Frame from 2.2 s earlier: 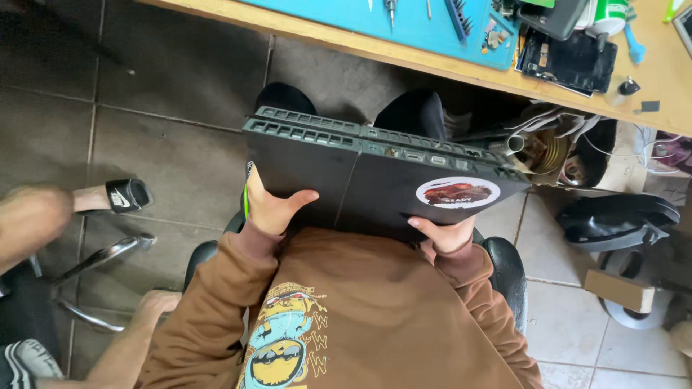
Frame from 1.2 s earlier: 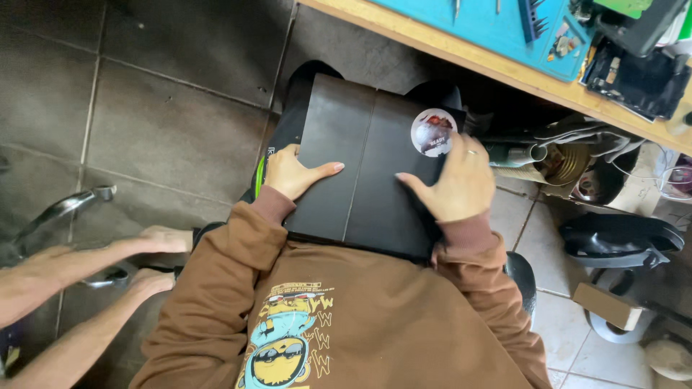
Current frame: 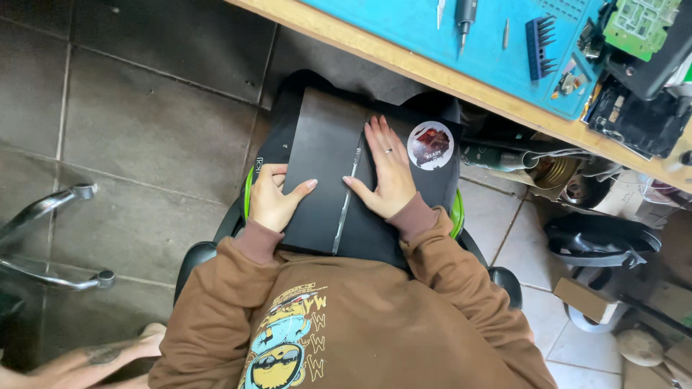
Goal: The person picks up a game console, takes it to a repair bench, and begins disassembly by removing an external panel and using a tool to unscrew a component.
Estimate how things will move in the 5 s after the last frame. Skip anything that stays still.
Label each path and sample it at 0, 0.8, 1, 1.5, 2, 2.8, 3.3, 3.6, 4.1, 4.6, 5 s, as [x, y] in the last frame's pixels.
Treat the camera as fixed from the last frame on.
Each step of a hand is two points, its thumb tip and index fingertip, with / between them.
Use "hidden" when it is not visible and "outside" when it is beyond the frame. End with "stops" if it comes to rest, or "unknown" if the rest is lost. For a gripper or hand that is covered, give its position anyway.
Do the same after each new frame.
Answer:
black game console with round sticker: [368, 179] [367, 176] [364, 176] [367, 174] [367, 180] [364, 181] [362, 182] [362, 178] [360, 176] stops
left hand: [314, 189]/[288, 175] [303, 186]/[286, 172] [304, 187]/[287, 173] [341, 224]/[286, 178] [315, 257]/[274, 216] [310, 262]/[278, 226] [299, 259]/[272, 224] [301, 246]/[280, 230] [295, 243]/[275, 228] [293, 243]/[276, 224] [300, 246]/[273, 223]
right hand: [346, 186]/[367, 132] [351, 176]/[360, 138] [344, 185]/[357, 139] [332, 164]/[351, 95] [341, 101]/[353, 103] [340, 108]/[354, 112] [334, 105]/[346, 104] [333, 102]/[345, 104] [325, 98]/[341, 101] [331, 95]/[343, 100] [325, 88]/[341, 99]

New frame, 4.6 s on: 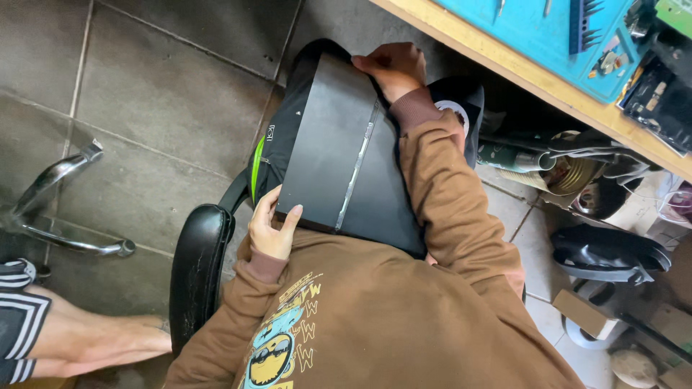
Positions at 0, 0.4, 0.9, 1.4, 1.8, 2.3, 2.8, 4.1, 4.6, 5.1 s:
narrow black console cover panel: [328, 143] [323, 141] [321, 143] [320, 143] [322, 142] [321, 144] [307, 136] [243, 165] [242, 102] outside
left hand: [299, 214]/[284, 193] [306, 218]/[280, 192] [304, 217]/[281, 192] [299, 216]/[278, 189] [295, 213]/[280, 213] [299, 213]/[277, 228] [281, 200]/[261, 217] [125, 168]/[127, 141] [125, 40]/outside [285, 88]/[282, 84]
right hand: [353, 65]/[365, 72] [348, 56]/[363, 70] [340, 55]/[355, 63] [343, 56]/[359, 67] [351, 60]/[362, 71] [345, 64]/[359, 72] [345, 57]/[360, 68] [385, 173]/[378, 144] [313, 211]/[304, 175] outside

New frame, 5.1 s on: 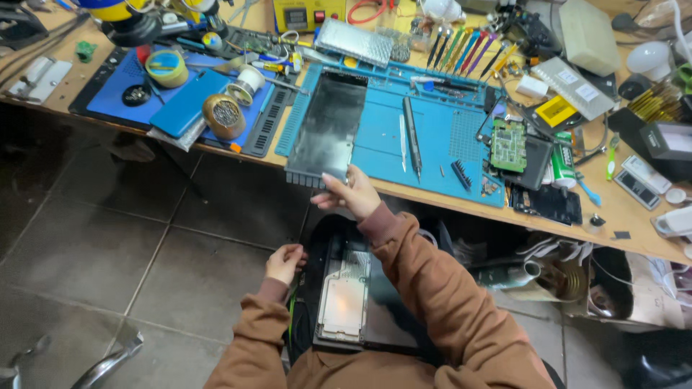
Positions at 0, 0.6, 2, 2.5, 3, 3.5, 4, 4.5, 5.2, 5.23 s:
black game console with round sticker: [376, 297] [376, 297] [401, 296] [403, 296] [410, 311] [435, 359] [409, 312] [400, 297] [397, 292] [396, 291]
narrow black console cover panel: [328, 128] [320, 166] stops
left hand: [309, 248]/[306, 247] [319, 266]/[316, 267] [373, 303]/[351, 279] [369, 310]/[347, 280] [364, 348]/[342, 288] [349, 360]/[345, 325] [361, 338]/[338, 265] [363, 305]/[344, 267] [347, 268]/[332, 282] [346, 268]/[330, 283]
right hand: [323, 183]/[329, 180] [373, 248]/[369, 237] [443, 297]/[450, 293] [442, 302]/[452, 285] [449, 321]/[469, 302] [487, 380]/[493, 331] [443, 321]/[467, 295] [435, 298]/[453, 285] [434, 293]/[456, 288] [435, 294]/[456, 289]

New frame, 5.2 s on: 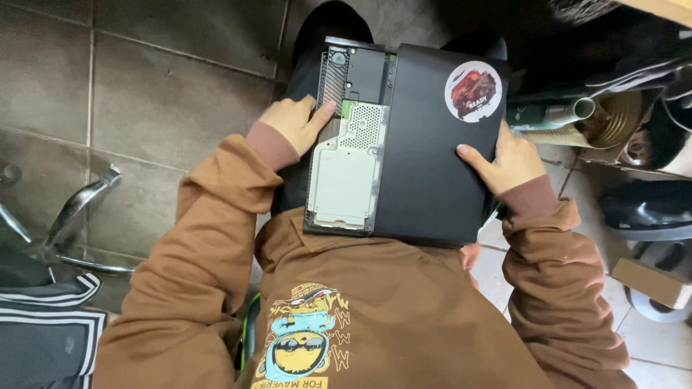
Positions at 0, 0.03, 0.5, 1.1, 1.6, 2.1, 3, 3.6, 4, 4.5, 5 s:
black game console with round sticker: [405, 144] [405, 143] [404, 141] [426, 157] [397, 147] [422, 161] [404, 223] [452, 172] [466, 172] [416, 282] [404, 286]
left hand: [335, 108]/[314, 126] [333, 107]/[313, 127] [344, 156]/[313, 132] [328, 114]/[329, 123] [348, 149]/[315, 140] [338, 201]/[304, 147] [314, 211]/[314, 183] [370, 226]/[322, 140] [337, 221]/[333, 145] [271, 324]/[330, 256] [275, 334]/[317, 277]
right hand: [458, 148]/[488, 141] [458, 148]/[489, 142] [455, 174]/[474, 137] [528, 145]/[496, 154] [451, 167]/[458, 153] [456, 221]/[489, 176] [497, 220]/[495, 196] [478, 221]/[497, 194] [497, 226]/[534, 194] [521, 286]/[501, 254] outside/[518, 320]

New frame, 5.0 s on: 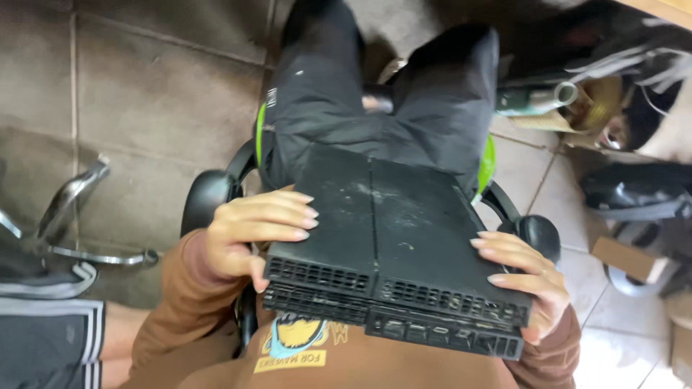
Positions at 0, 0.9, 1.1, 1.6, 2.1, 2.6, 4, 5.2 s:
black game console with round sticker: [389, 249] [395, 253] [393, 254] [394, 253] [395, 252] [445, 170] [430, 91] [396, 120]
left hand: [263, 292]/[304, 241] [260, 297]/[291, 244] [259, 294]/[290, 242] [259, 296]/[289, 244] [258, 283]/[289, 232] [295, 105]/[318, 118] [330, 41]/[336, 42] [348, 212]/[300, 154]
right hand: [541, 343]/[499, 281] [535, 349]/[514, 292] [533, 349]/[512, 291] [535, 351]/[512, 292] [542, 340]/[515, 284] [587, 235]/[574, 191] [495, 124]/[515, 100] [444, 216]/[464, 197]

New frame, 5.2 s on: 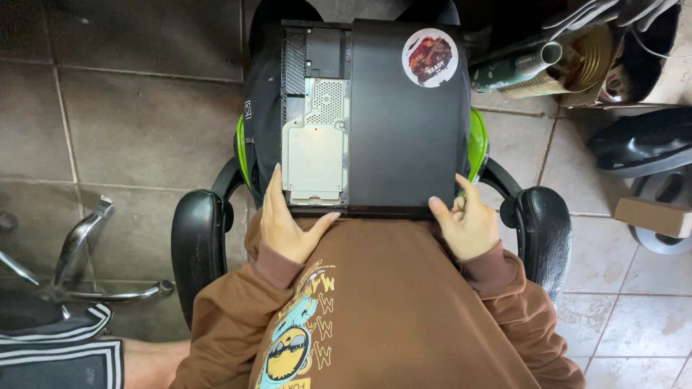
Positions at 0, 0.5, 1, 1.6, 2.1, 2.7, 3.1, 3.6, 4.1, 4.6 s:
black game console with round sticker: [371, 119] [376, 120] [374, 118] [371, 131] [357, 141] [365, 137] [367, 118] stops
left hand: [336, 220]/[277, 171] [340, 224]/[286, 171] [328, 221]/[290, 189] [306, 195]/[282, 160] [313, 178]/[281, 144] [311, 215]/[279, 177] [320, 222]/[283, 171] [310, 211]/[285, 174] [288, 201]/[284, 172] [285, 200]/[281, 172]
right hand: [437, 208]/[455, 185] [452, 201]/[467, 180] [448, 202]/[457, 174] [407, 30]/outside outside/[474, 2] [373, 92]/[379, 74] [322, 239]/[301, 213] [321, 235]/[296, 203] [325, 228]/[302, 192] [348, 177]/[342, 145]

